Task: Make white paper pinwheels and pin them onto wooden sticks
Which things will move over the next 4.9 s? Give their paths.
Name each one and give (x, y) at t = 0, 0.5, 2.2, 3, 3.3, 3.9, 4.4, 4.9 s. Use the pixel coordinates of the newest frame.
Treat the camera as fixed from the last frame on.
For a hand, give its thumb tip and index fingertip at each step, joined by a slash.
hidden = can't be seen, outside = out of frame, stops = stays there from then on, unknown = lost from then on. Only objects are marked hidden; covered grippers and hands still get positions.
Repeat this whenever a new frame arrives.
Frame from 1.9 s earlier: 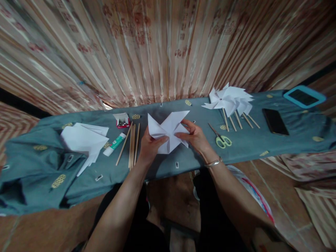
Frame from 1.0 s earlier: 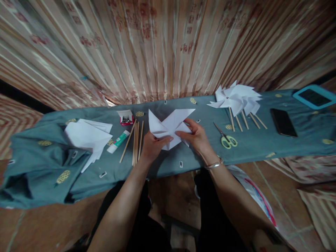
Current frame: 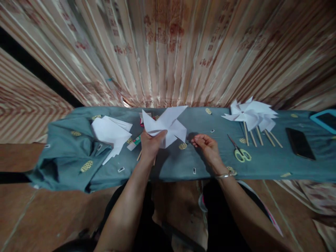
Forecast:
white paper pinwheel: (165, 127) (108, 119) (118, 118) (118, 119) (116, 118) (148, 121) (179, 128) (182, 129)
small metal thumbtack: hidden hidden hidden hidden hidden (191, 142) (198, 145) (205, 147)
left hand: (167, 130)/(158, 122) (114, 123)/(107, 121) (121, 120)/(115, 119) (121, 121)/(115, 119) (120, 121)/(113, 119) (151, 123)/(144, 119) (181, 131)/(174, 124) (184, 131)/(177, 123)
right hand: (194, 138)/(195, 139) (148, 121)/(146, 123) unknown

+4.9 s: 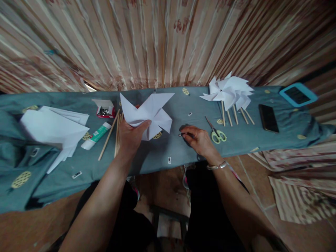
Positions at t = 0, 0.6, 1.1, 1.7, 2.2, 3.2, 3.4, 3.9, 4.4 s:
white paper pinwheel: (149, 117) (146, 118) (149, 118) (153, 120) (165, 125) stops
small metal thumbtack: (180, 135) (180, 137) (182, 135) (175, 134) (168, 133) stops
left hand: (151, 120)/(142, 110) (149, 122)/(140, 109) (151, 122)/(143, 112) (155, 125)/(145, 113) (165, 130)/(159, 122) stops
right hand: (183, 135)/(179, 134) (181, 139)/(178, 139) (184, 136)/(182, 134) (185, 136)/(181, 137) (170, 135)/(168, 136) stops

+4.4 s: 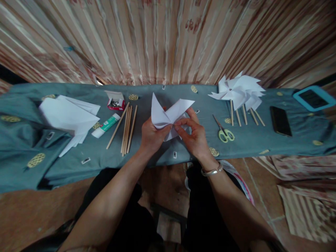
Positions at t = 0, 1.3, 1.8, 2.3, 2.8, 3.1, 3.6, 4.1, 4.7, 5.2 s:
left hand: (172, 125)/(168, 114) (175, 126)/(171, 117) (176, 128)/(173, 120) (175, 128)/(173, 123) (174, 128)/(171, 125) (174, 128)/(171, 125) stops
right hand: (176, 126)/(175, 127) (176, 126)/(191, 105) (177, 128)/(186, 108) (176, 127)/(185, 112) (175, 127)/(184, 112) (175, 128)/(183, 113) (175, 128)/(186, 109) (176, 128)/(185, 110) (176, 128)/(184, 111) (175, 128)/(182, 112)

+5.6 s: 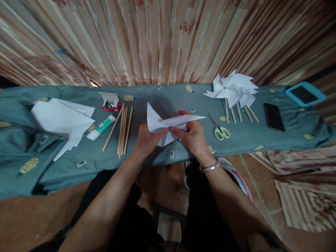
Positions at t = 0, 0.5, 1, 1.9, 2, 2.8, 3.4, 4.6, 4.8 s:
white paper pinwheel: (169, 126) (168, 126) (173, 127) (178, 135) (179, 134) (182, 134) (183, 135) (187, 129) (183, 133)
wooden stick: hidden hidden hidden (167, 129) (170, 128) (177, 131) (178, 131) (168, 161) (166, 167)
left hand: (168, 129)/(166, 127) (170, 133)/(167, 128) (131, 124)/(132, 115) (163, 135)/(164, 137) (165, 135)/(166, 136) (171, 140)/(169, 137) (171, 139)/(170, 135) (179, 149)/(178, 147) (180, 155)/(176, 150)
right hand: (170, 128)/(176, 112) (170, 128)/(173, 121) (179, 129)/(185, 113) (188, 138)/(195, 113) (191, 136)/(198, 112) (196, 135)/(203, 111) (193, 136)/(203, 112) (193, 130)/(192, 115) (187, 133)/(185, 121)

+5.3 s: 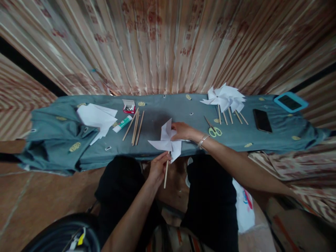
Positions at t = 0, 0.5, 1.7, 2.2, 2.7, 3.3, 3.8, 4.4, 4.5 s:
left hand: (172, 155)/(170, 152) (172, 153)/(170, 154) (173, 156)/(173, 156) stops

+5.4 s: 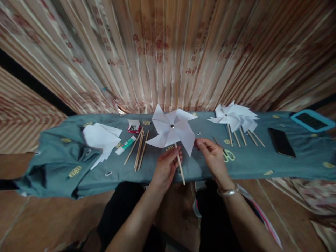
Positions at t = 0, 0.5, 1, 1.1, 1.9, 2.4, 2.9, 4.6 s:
white paper pinwheel: (172, 128) (174, 124) (178, 121) (176, 121) (194, 133) (191, 130) (186, 126) (199, 157)
small metal thumbtack: (172, 127) (174, 124) (178, 121) (177, 121) (195, 133) (192, 130) (187, 126) hidden
wooden stick: (178, 158) (176, 149) (178, 144) (177, 144) (185, 155) (184, 154) (182, 150) (192, 148)
left hand: (182, 149)/(180, 148) (179, 142)/(178, 142) (181, 149)/(179, 146) (180, 150)/(178, 146) (187, 161)/(184, 157) (186, 159)/(183, 154) (185, 154)/(181, 150) (193, 162)/(191, 160)
right hand: (197, 141)/(194, 143) (173, 163)/(171, 162) (175, 158)/(173, 158) (179, 157)/(177, 157) (213, 129)/(212, 125) (211, 130)/(211, 127) (208, 135)/(206, 135) (194, 136)/(191, 138)

